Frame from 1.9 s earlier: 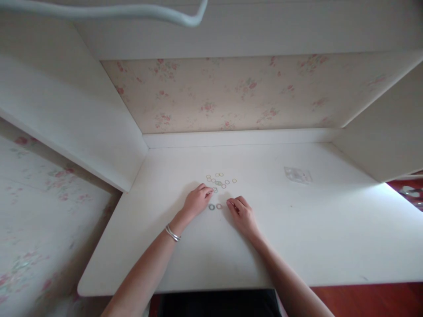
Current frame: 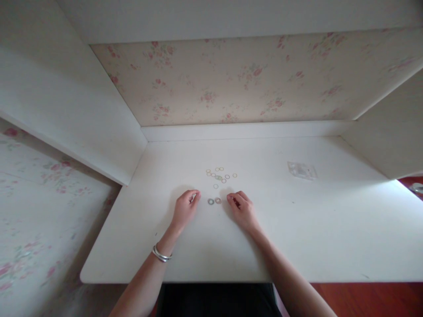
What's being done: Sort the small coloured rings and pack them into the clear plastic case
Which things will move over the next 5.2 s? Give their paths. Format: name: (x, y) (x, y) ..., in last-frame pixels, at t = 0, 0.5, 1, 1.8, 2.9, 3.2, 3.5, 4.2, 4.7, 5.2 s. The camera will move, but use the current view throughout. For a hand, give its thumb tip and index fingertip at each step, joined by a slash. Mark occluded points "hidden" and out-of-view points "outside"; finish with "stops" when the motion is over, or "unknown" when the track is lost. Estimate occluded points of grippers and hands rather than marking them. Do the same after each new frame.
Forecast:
small pink ring: (213, 175) (213, 175) (212, 175) (218, 201) (219, 200) (219, 200) hidden hidden hidden hidden
small pink ring: (209, 173) (209, 173) (209, 173) (209, 173) (207, 175) (207, 187) (218, 199) stops
small greyish ring: (224, 180) (224, 180) (224, 180) (224, 180) (224, 180) (224, 180) (224, 180) (224, 180) (225, 185) (227, 196)
left hand: (200, 194)/(201, 193) (196, 194)/(197, 194) (195, 194)/(197, 194) (196, 194)/(198, 195) (208, 177)/(208, 178) (208, 188)/(210, 189) (218, 200)/(220, 201) (211, 196)/(213, 196) (193, 196)/(194, 196) (193, 198)/(195, 198)
right hand: (230, 198)/(226, 199) (221, 183)/(219, 183) (212, 175)/(212, 179) (224, 206)/(217, 203) (232, 197)/(227, 198) (232, 197)/(227, 198) (232, 197)/(227, 198) (232, 194)/(228, 195) (227, 188)/(225, 189) (229, 198)/(226, 198)

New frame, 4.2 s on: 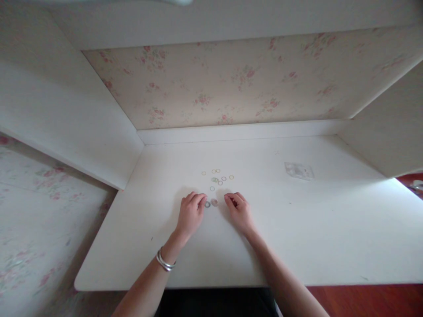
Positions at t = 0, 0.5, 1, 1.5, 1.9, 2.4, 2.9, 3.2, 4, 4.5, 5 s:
small greyish ring: (220, 183) (221, 188) (223, 198) (208, 206) (207, 204) (207, 204) (207, 204) (207, 204) hidden hidden hidden
small dark grey ring: (224, 179) (224, 179) (224, 179) (224, 179) (224, 179) (224, 179) (222, 178) (211, 189) (207, 205) stops
small yellow ring: (231, 177) (231, 177) (231, 177) (231, 177) (231, 177) (231, 177) (231, 177) (231, 177) (231, 177) (231, 178) (229, 191)
left hand: (206, 199)/(208, 199) (188, 200)/(190, 200) (188, 201)/(191, 201) (188, 202)/(191, 203) (189, 201)/(192, 201) (220, 185)/(221, 184) (223, 181)/(223, 184) (209, 191)/(212, 191) (204, 208)/(206, 207) (195, 201)/(197, 201) (197, 202)/(199, 202)
right hand: (227, 197)/(223, 197) (223, 190)/(221, 191) (225, 200)/(222, 201) (210, 209)/(205, 207) (222, 208)/(219, 204) (240, 205)/(237, 203) (242, 204)/(238, 202) (241, 205)/(237, 203) (238, 204)/(235, 203) (231, 180)/(231, 179) (229, 193)/(229, 194)

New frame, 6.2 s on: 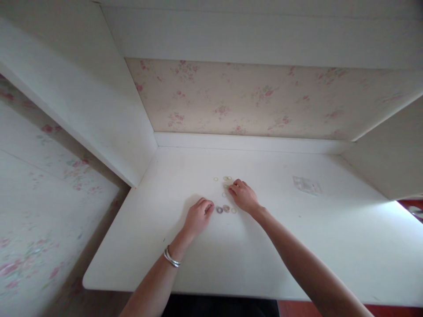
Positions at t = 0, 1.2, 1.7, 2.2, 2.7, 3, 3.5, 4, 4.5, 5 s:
small yellow ring: hidden (235, 195) (234, 209) stops
left hand: (213, 206)/(214, 208) (213, 207)/(215, 209) (215, 208)/(216, 210) (215, 208)/(216, 209) (215, 192)/(215, 193) (215, 192)/(215, 193) (214, 193)/(215, 194) (213, 193)/(214, 193) (213, 192)/(214, 192) (219, 181)/(219, 182)
right hand: (231, 189)/(229, 190) (238, 194)/(236, 196) (239, 211)/(236, 213) (238, 212)/(235, 211) (244, 215)/(237, 210) (242, 212)/(239, 214) (239, 209)/(236, 212) (238, 210)/(235, 213) (248, 212)/(243, 212) (258, 216)/(251, 216)

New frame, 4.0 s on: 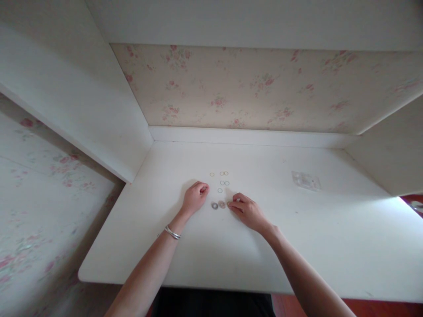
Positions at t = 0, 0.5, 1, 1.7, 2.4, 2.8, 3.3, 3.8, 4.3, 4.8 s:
small yellow ring: (212, 174) (212, 174) (212, 174) (231, 204) (230, 205) (230, 205) (230, 205) hidden hidden hidden
small yellow ring: (226, 173) (226, 173) (226, 173) (226, 173) (226, 173) (227, 173) (236, 184) (230, 205) stops
left hand: (207, 189)/(209, 189) (208, 188)/(209, 188) (215, 177)/(215, 178) (233, 206)/(234, 206) (204, 197)/(203, 197) (202, 202)/(202, 203) (203, 204)/(204, 205) (203, 205)/(205, 207) (205, 201)/(207, 202) (222, 177)/(224, 176)
right hand: (233, 206)/(229, 209) (242, 209)/(238, 208) (253, 213)/(246, 212) (253, 212)/(246, 212) (248, 206)/(242, 207) (232, 178)/(227, 174) (239, 185)/(237, 187) (234, 209)/(230, 208) (245, 211)/(240, 210) (251, 212)/(246, 211)

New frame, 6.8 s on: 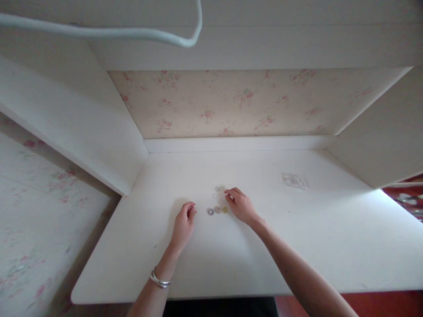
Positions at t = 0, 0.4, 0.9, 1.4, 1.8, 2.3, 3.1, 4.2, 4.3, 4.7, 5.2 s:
small green ring: (217, 188) (217, 189) (225, 193) (233, 209) (232, 209) (232, 209) hidden hidden hidden hidden hidden
small green ring: (215, 195) (215, 195) (215, 195) (215, 195) (215, 195) (217, 195) (233, 208) (232, 209) (232, 209) (232, 209) hidden
small green ring: (221, 188) (221, 188) (221, 188) (221, 188) (221, 188) (221, 188) (221, 188) (223, 188) (224, 189) (228, 193) (232, 207)
left hand: (194, 209)/(194, 205) (192, 212)/(197, 209) (193, 212)/(197, 210) (195, 211)/(198, 210) (206, 204)/(209, 203) (218, 197)/(220, 202) (236, 208)/(236, 212) (199, 206)/(199, 206) stops
right hand: (228, 196)/(224, 194) (218, 191)/(217, 193) (227, 194)/(224, 195) (235, 211)/(232, 212) (245, 211)/(241, 210) (251, 210)/(246, 209) (254, 208)/(249, 207) (225, 189)/(224, 192) (226, 190)/(225, 193) (231, 195)/(228, 196) (235, 205)/(231, 205)

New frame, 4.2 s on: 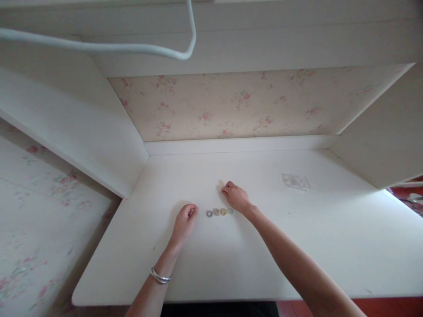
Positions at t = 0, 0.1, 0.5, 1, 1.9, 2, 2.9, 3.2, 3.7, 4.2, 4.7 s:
small green ring: (222, 190) (223, 191) (227, 195) (231, 209) stops
clear plastic case: (296, 182) (296, 182) (296, 182) (296, 182) (296, 182) (296, 182) (282, 179) (278, 178) (212, 201) (211, 203) (205, 196)
clear plastic lid: (296, 180) (296, 180) (296, 180) (296, 180) (296, 180) (296, 180) (282, 177) (278, 176) (212, 199) (214, 202) (245, 191)
left hand: (197, 208)/(198, 209) (197, 209)/(198, 209) (197, 210)/(198, 209) (197, 210)/(199, 210) (197, 210)/(200, 211) (198, 210)/(200, 211) (197, 211)/(199, 212) (198, 211)/(200, 212) (217, 214)/(205, 189) (215, 212)/(210, 193) (211, 202)/(203, 185)
right hand: (224, 191)/(223, 194) (225, 192)/(224, 195) (229, 197)/(226, 198) (233, 207)/(229, 207) (233, 214)/(229, 215) (233, 214)/(229, 215) unknown

